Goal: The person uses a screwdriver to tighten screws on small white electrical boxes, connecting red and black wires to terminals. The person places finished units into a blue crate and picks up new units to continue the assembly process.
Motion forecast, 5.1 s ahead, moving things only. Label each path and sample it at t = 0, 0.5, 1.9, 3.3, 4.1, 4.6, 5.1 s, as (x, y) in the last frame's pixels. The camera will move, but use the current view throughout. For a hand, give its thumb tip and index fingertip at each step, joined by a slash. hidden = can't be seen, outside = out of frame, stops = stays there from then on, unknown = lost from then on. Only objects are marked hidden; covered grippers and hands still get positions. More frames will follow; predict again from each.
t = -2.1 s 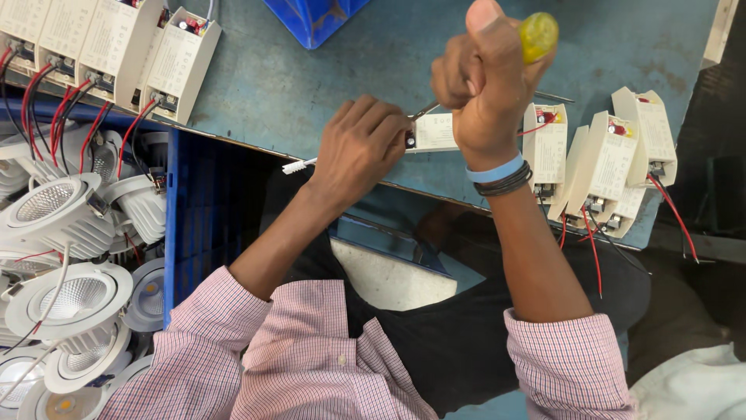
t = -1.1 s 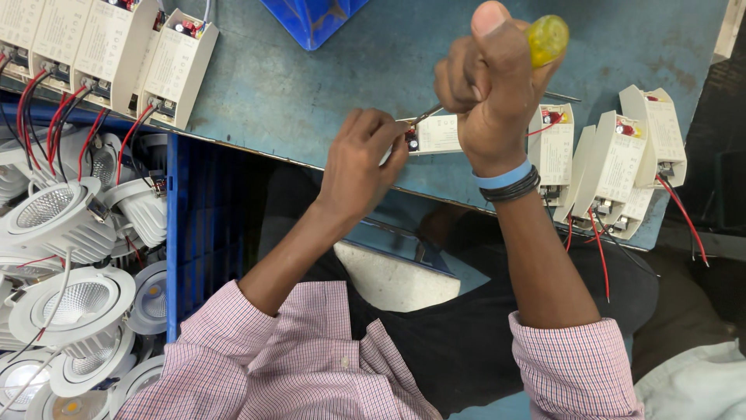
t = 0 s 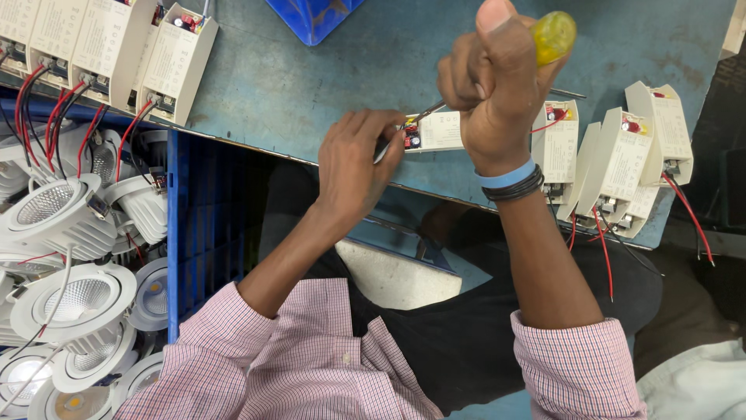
yellow-handled screwdriver: (515, 64) (493, 73) (510, 65) (463, 121) (509, 87) (507, 78) (513, 74)
white LED driver box: (449, 131) (449, 131) (449, 131) (403, 130) (112, 65) (114, 91) (100, 55)
short white connector cable: (380, 155) (381, 156) (331, 155) (321, 164) hidden hidden hidden
left hand: (400, 136)/(398, 122) (399, 142)/(406, 123) (403, 134)/(405, 120) (346, 140)/(344, 132) (169, 86)/(100, 51) (84, 38)/(153, 39) (212, 86)/(170, 28)
right hand: (505, 31)/(500, 55) (470, 39)/(480, 84) (489, 33)/(490, 78) (423, 132)/(406, 102) (462, 84)/(466, 49) (459, 72)/(470, 51) (461, 70)/(475, 44)

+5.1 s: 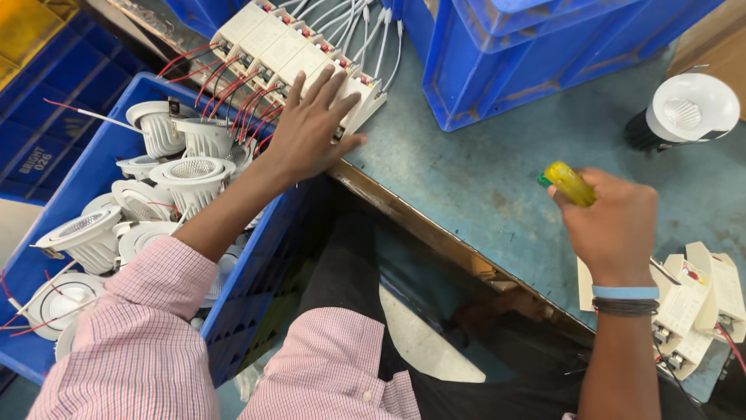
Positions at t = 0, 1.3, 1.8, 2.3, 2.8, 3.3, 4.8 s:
yellow-handled screwdriver: (592, 204) (611, 215) (604, 212) (620, 212) (605, 206) (667, 242) (696, 374)
white LED driver box: (329, 98) (336, 100) (319, 81) stops
white LED driver box: (585, 282) (585, 282) (585, 282) (585, 282) (585, 282) (585, 282) (502, 211)
stack of white LED driver boxes: (697, 303) (697, 303) (697, 303) (697, 303) (697, 303) (697, 303) (649, 309)
left hand: (359, 137)/(354, 95) (349, 121)/(342, 89) (390, 139)/(396, 116) (377, 126)/(376, 97) (343, 124)/(352, 87) outside (477, 231)/(488, 187)
right hand: (551, 188)/(567, 174) (568, 198)/(590, 185) (559, 193)/(581, 183) (573, 192)/(597, 179) (564, 189)/(590, 186) (626, 238)/(632, 235) (646, 299)/(682, 352)

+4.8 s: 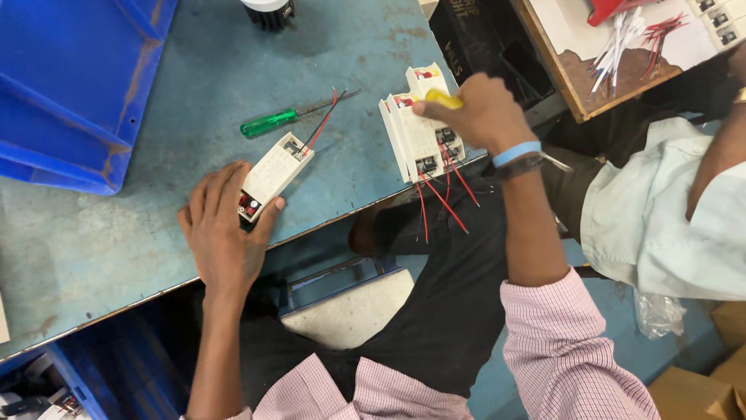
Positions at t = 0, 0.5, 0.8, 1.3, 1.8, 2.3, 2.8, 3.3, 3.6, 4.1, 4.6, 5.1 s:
yellow-handled screwdriver: (480, 126) (444, 116) (404, 47) outside (634, 67) (517, 162) (308, 156) (297, 164) (276, 179) (275, 184) (277, 186) (337, 57)
stack of white LED driver boxes: (422, 124) (402, 111) (367, 58) (354, 41) stops
short white connector cable: hidden hidden hidden hidden hidden (390, 155) (188, 273) (202, 259) (210, 256) (211, 235) (230, 218) (204, 229)
left hand: (283, 205)/(246, 168) (279, 205)/(243, 170) (274, 208)/(242, 170) (264, 207)/(227, 170) (267, 209)/(228, 166) (349, 249)/(337, 222) (213, 234)/(220, 217) (223, 221)/(223, 212) (231, 219)/(234, 211) (229, 202)/(237, 197) (253, 192)/(257, 189) (225, 176)/(228, 174)
right hand: (417, 116)/(465, 119) (392, 136)/(425, 61) (376, 91)/(362, 16) outside (619, 57)/(640, 49) (506, 166)/(474, 149) (263, 170)/(264, 176) (270, 177)/(272, 179) (247, 200)/(251, 196) (245, 198)/(247, 200) (253, 194)/(258, 199) (356, 19)/(352, 48)

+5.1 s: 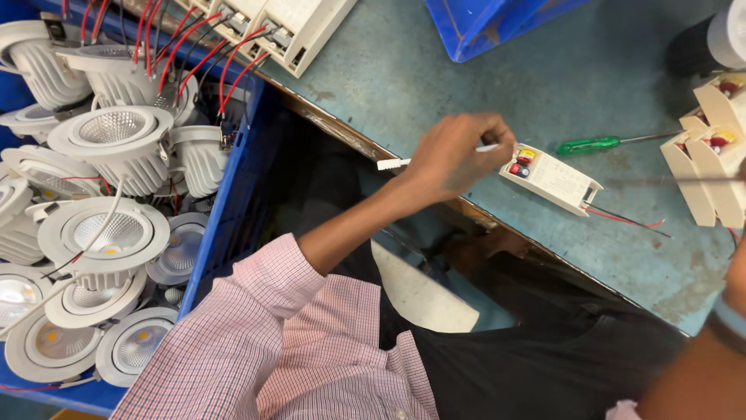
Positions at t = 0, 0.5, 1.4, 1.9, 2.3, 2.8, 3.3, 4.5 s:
yellow-handled screwdriver: (729, 178) (706, 167) (681, 174) (689, 172) (690, 176) (694, 170) (701, 167) (685, 163)
short white connector cable: (443, 156) (452, 178) (453, 175) (453, 174) (455, 173) (461, 174) (461, 174) (501, 181)
left hand: (509, 145)/(506, 143) (513, 174)/(510, 166) (516, 169)/(507, 164) (522, 169)/(514, 163) (518, 168)/(513, 164) (524, 170)/(520, 164) stops
right hand: outside outside/(745, 184) outside/(665, 182) outside/(670, 181) outside/(669, 189) outside/(670, 183) outside/(667, 181) (729, 134)/(660, 178)

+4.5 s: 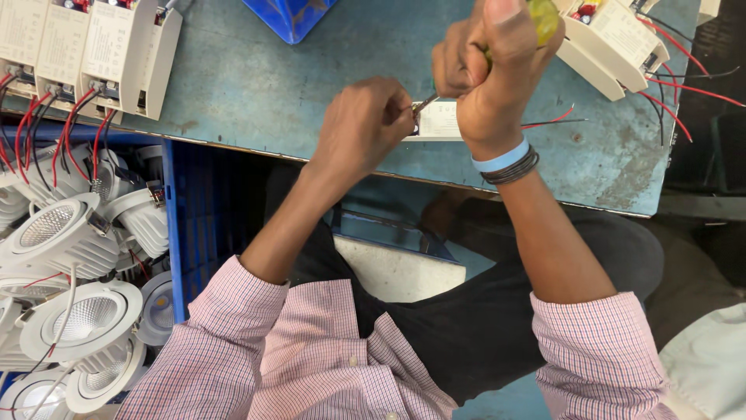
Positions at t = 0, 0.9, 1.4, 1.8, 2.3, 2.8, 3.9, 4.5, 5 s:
yellow-handled screwdriver: (495, 49) (486, 50) (479, 43) (482, 47) (485, 47) (487, 44) (486, 42) (483, 40) (491, 37)
short white connector cable: (390, 134) (381, 172) (375, 173) (374, 175) (369, 183) (368, 184) (377, 148) (375, 130) (340, 160)
right hand: (502, 6)/(495, 73) outside/(485, 75) outside/(471, 70) (476, 1)/(479, 71) (477, 0)/(479, 74) (477, 2)/(475, 80) (480, 3)/(472, 74) (474, 1)/(469, 77) outside/(485, 69)

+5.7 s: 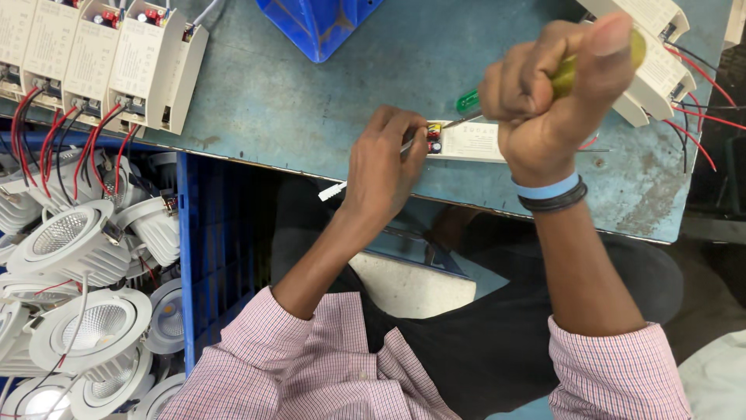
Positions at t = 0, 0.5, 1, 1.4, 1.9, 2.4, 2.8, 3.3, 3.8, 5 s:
yellow-handled screwdriver: (559, 79) (546, 77) (538, 77) (539, 78) (549, 75) (548, 77) (547, 78) (547, 77) (549, 75) (559, 74)
short white connector cable: (373, 167) (376, 166) (404, 144) (378, 192) (404, 148) (417, 143) (420, 141) (358, 160) (363, 149) (364, 142)
right hand: (621, 57)/(541, 103) (585, 49)/(529, 97) (562, 33)/(532, 100) (551, 41)/(528, 92) (564, 48)/(531, 97) (558, 52)/(531, 85) (557, 59)/(527, 95) (560, 47)/(529, 89) (560, 53)/(528, 94) (613, 34)/(545, 90)

